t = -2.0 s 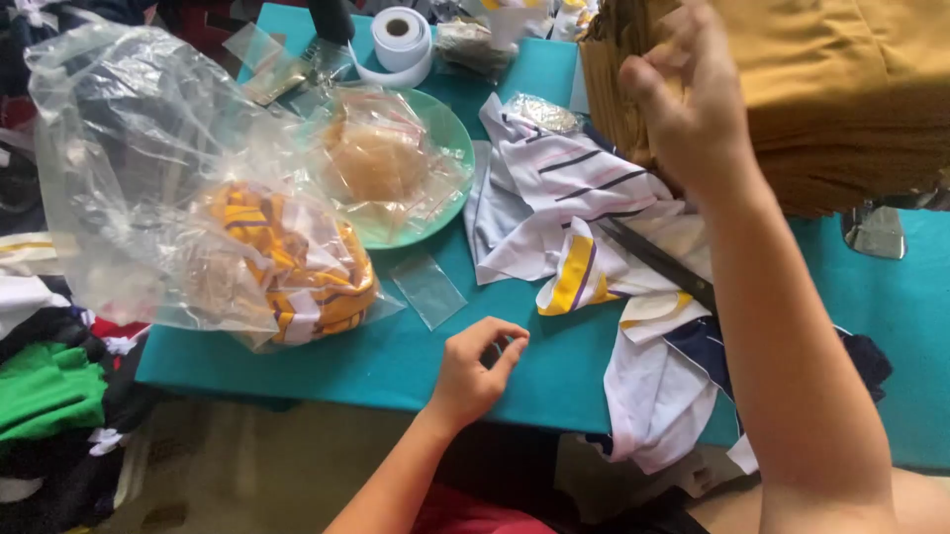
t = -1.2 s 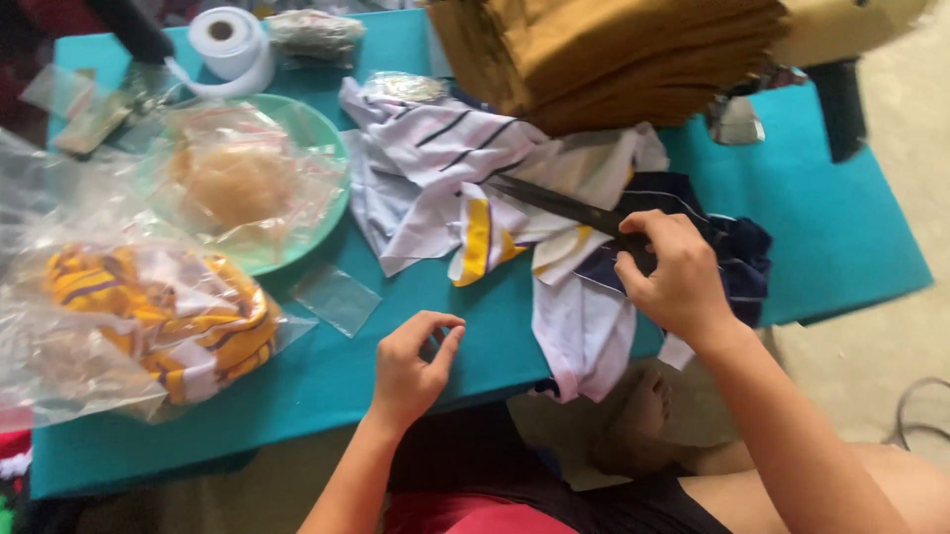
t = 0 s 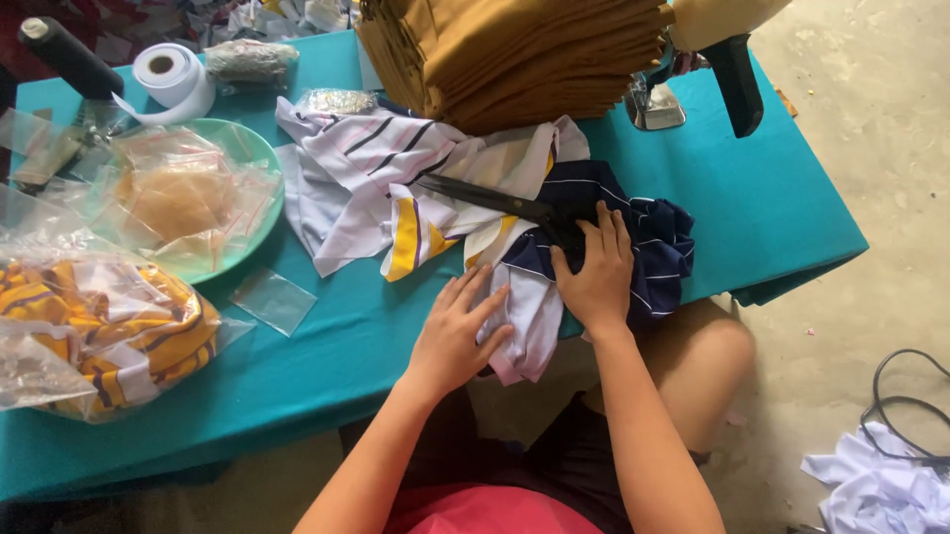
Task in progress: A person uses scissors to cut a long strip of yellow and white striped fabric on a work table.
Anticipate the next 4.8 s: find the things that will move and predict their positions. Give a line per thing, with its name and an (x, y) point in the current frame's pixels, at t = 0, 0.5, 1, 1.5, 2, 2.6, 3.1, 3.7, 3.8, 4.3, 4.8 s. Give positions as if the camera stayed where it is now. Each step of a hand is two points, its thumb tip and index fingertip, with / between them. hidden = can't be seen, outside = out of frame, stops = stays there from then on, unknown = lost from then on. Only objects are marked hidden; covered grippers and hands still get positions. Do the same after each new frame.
black tailor scissors: (522, 209) (522, 209) (522, 209) (522, 209) (522, 209) (522, 209) (535, 222) (599, 221) (598, 220) (599, 228) (599, 228)
yellow and white striped fabric strip: (490, 185) (490, 185) (490, 185) (490, 185) (490, 185) (490, 185) (490, 185) (490, 185) (490, 185) (450, 227) (379, 240)
navy pinstriped fabric: (638, 240) (638, 240) (638, 240) (638, 240) (638, 240) (638, 240) (638, 240) (630, 225) (628, 222) (578, 238) (578, 238)
left hand: (512, 324)/(510, 286) (508, 319)/(504, 291) (497, 317)/(486, 296) (490, 313)/(484, 300) (490, 311)/(486, 298) (489, 309)/(487, 297) (488, 295)/(484, 282) (510, 287)/(503, 287) (459, 247)/(452, 233) (313, 165)/(314, 157) (324, 51)/(325, 43)
right hand: (557, 249)/(579, 224) (555, 249)/(579, 223) (552, 251)/(582, 232) (555, 248)/(580, 231) (558, 248)/(566, 213) (559, 250)/(559, 203) (559, 264)/(569, 226) (595, 264)/(620, 235) (597, 257)/(619, 223) (546, 261)/(539, 247) (500, 317)/(492, 319)

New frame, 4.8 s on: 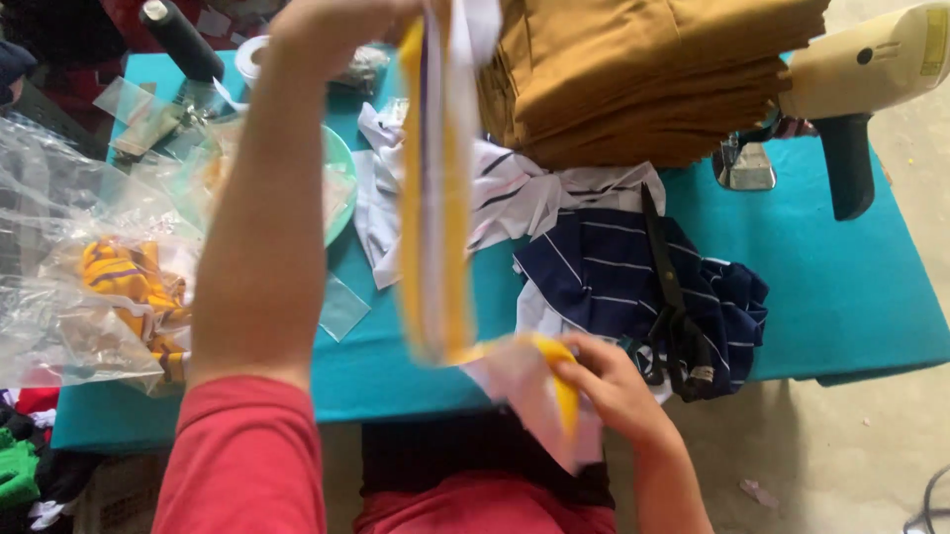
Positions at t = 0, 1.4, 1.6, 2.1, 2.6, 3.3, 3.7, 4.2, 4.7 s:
yellow and white striped fabric strip: (441, 260) (487, 262) (489, 256) (490, 256) (473, 236) (474, 230) (469, 246) (474, 242) (461, 183)
left hand: (432, 79)/(432, 67) (447, 294)/(450, 250) (464, 261)/(459, 240) (445, 84)/(414, 93) (446, 41)/(433, 24) (439, 346)/(458, 344) (464, 331)/(459, 341) (446, 90)/(439, 51) unknown
right hand: (554, 364)/(544, 362) (558, 386)/(572, 404) (571, 359)/(577, 382) (558, 345)/(561, 357) (545, 369)/(552, 330) (533, 387)/(533, 320) (543, 358)/(541, 313) (554, 353)/(552, 321) (516, 304)/(508, 270)

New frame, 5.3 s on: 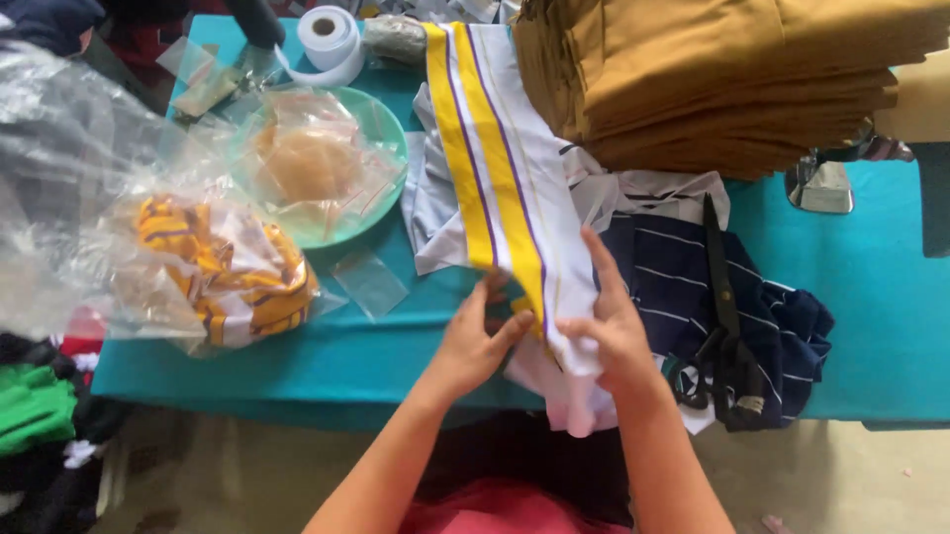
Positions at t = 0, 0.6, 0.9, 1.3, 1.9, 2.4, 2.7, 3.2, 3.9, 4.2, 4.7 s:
black tailor scissors: (724, 307) (724, 307) (724, 307) (724, 307) (724, 307) (724, 307) (724, 307) (724, 307) (784, 310) (786, 324) (494, 373)
yellow and white striped fabric strip: (509, 200) (505, 233) (504, 220) (500, 209) (499, 189) (500, 164) (498, 178) (501, 196) (492, 191) stops
left hand: (528, 311)/(504, 279) (525, 360)/(529, 336) (513, 289)/(503, 290) (470, 65)/(466, 58) outside (506, 289)/(486, 280) (516, 313)/(526, 292) (518, 323)/(478, 258) (513, 331)/(529, 323) (509, 330)/(529, 319) (491, 309)/(501, 335)
right hand: (548, 321)/(587, 226) (574, 334)/(589, 258) (556, 375)/(572, 298) (557, 360)/(557, 306) (550, 326)/(574, 259) (553, 305)/(553, 274) (553, 312)/(552, 285) (649, 319)/(660, 290) (771, 325)/(811, 296) (754, 344)/(762, 327) (501, 385)/(480, 382)

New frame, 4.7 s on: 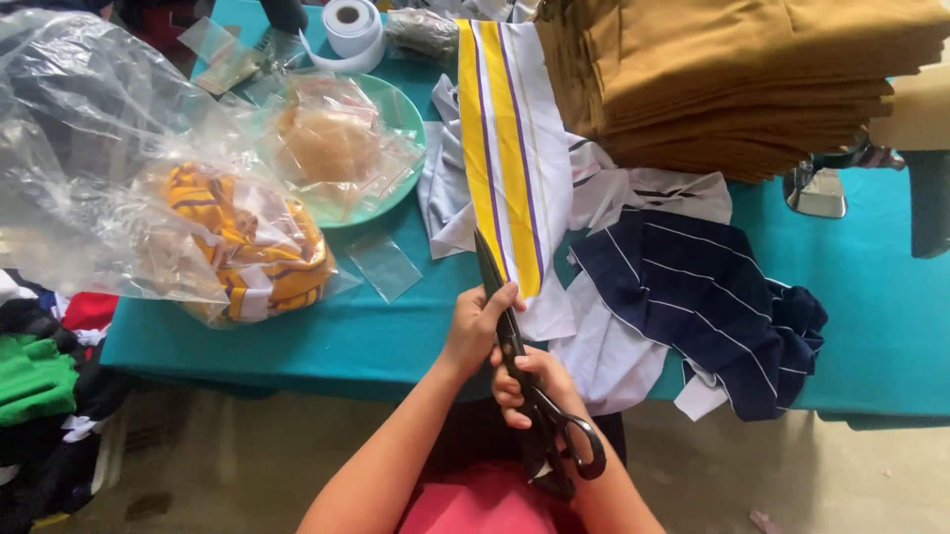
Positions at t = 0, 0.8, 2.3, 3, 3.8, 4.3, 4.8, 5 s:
black tailor scissors: (512, 349) (506, 363) (596, 241) (657, 244) (597, 239) (611, 247) (593, 241) (628, 236)
yellow and white striped fabric strip: (512, 171) (512, 165) (530, 169) (533, 174) (518, 173) (517, 175) (516, 174) (512, 169)
left hand: (512, 286)/(520, 312) (509, 290)/(511, 315) (507, 313)/(525, 258) (541, 310)/(563, 284) (541, 313)/(540, 269) (530, 315)/(532, 258) (525, 318)/(538, 278) (514, 301)/(545, 266)
right hand: (518, 362)/(496, 360) (546, 455)/(503, 397) (556, 285)/(576, 268) (598, 285)/(644, 258) (554, 297)/(581, 273) (573, 294)/(592, 275) (552, 299)/(579, 268) (582, 286)/(621, 260)

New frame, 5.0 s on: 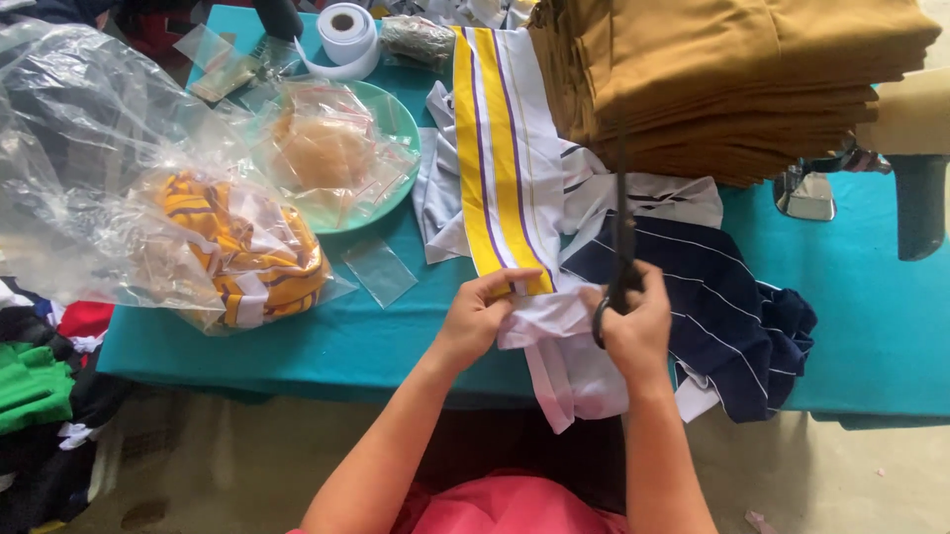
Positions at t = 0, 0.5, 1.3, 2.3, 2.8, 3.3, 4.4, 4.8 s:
black tailor scissors: (622, 245) (647, 281) (574, 424) (550, 393) (547, 394) (545, 396) (546, 394) (541, 388)
yellow and white striped fabric strip: (508, 178) (510, 192) (514, 160) (515, 162) stops
left hand: (509, 309)/(539, 274) (532, 336)/(549, 315) (532, 261)/(544, 241) (537, 308)/(544, 250) (538, 323)/(548, 250) (531, 282)/(539, 249) (524, 293)/(527, 249) (530, 306)/(533, 254)
right hand: (576, 294)/(614, 268) (594, 332)/(639, 299) (611, 518)/(564, 452) (561, 474)/(533, 414) (546, 472)/(534, 410) (537, 474)/(537, 410) (546, 474)/(531, 410) (541, 468)/(527, 406)

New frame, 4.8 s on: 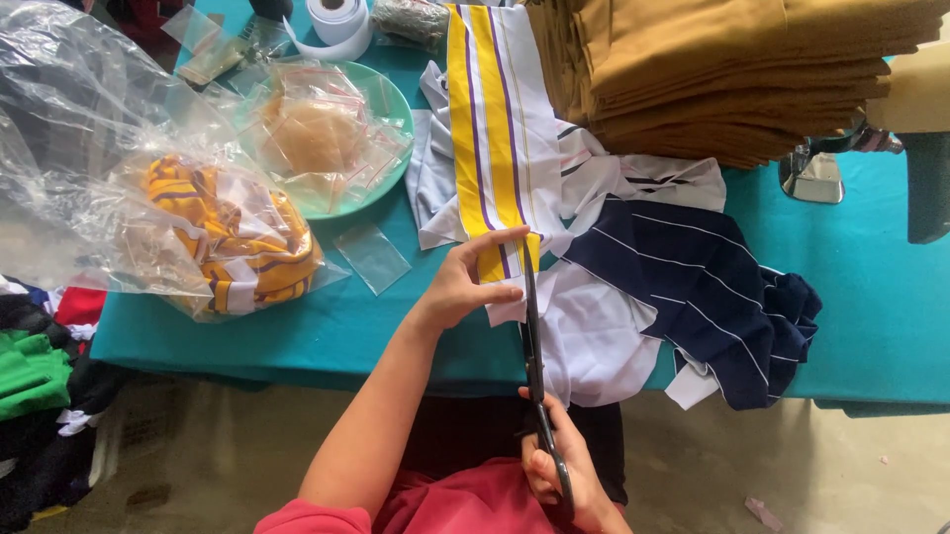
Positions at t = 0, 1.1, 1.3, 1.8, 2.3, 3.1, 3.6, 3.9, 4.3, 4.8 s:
left hand: (521, 290)/(526, 237) (513, 268)/(522, 234) (516, 281)/(521, 237) (521, 299)/(524, 232) (521, 303)/(524, 231) (511, 277)/(512, 230) (516, 291)/(514, 227) (517, 292)/(515, 227) (517, 292)/(517, 227) (509, 275)/(508, 223)
right hand: (533, 454)/(520, 392) (518, 451)/(522, 396) (520, 454)/(521, 399) (524, 443)/(517, 388) (517, 440)/(519, 386) (517, 445)/(518, 394) (515, 429)/(514, 382) (518, 430)/(515, 382) (509, 429)/(513, 383) (515, 440)/(514, 392)

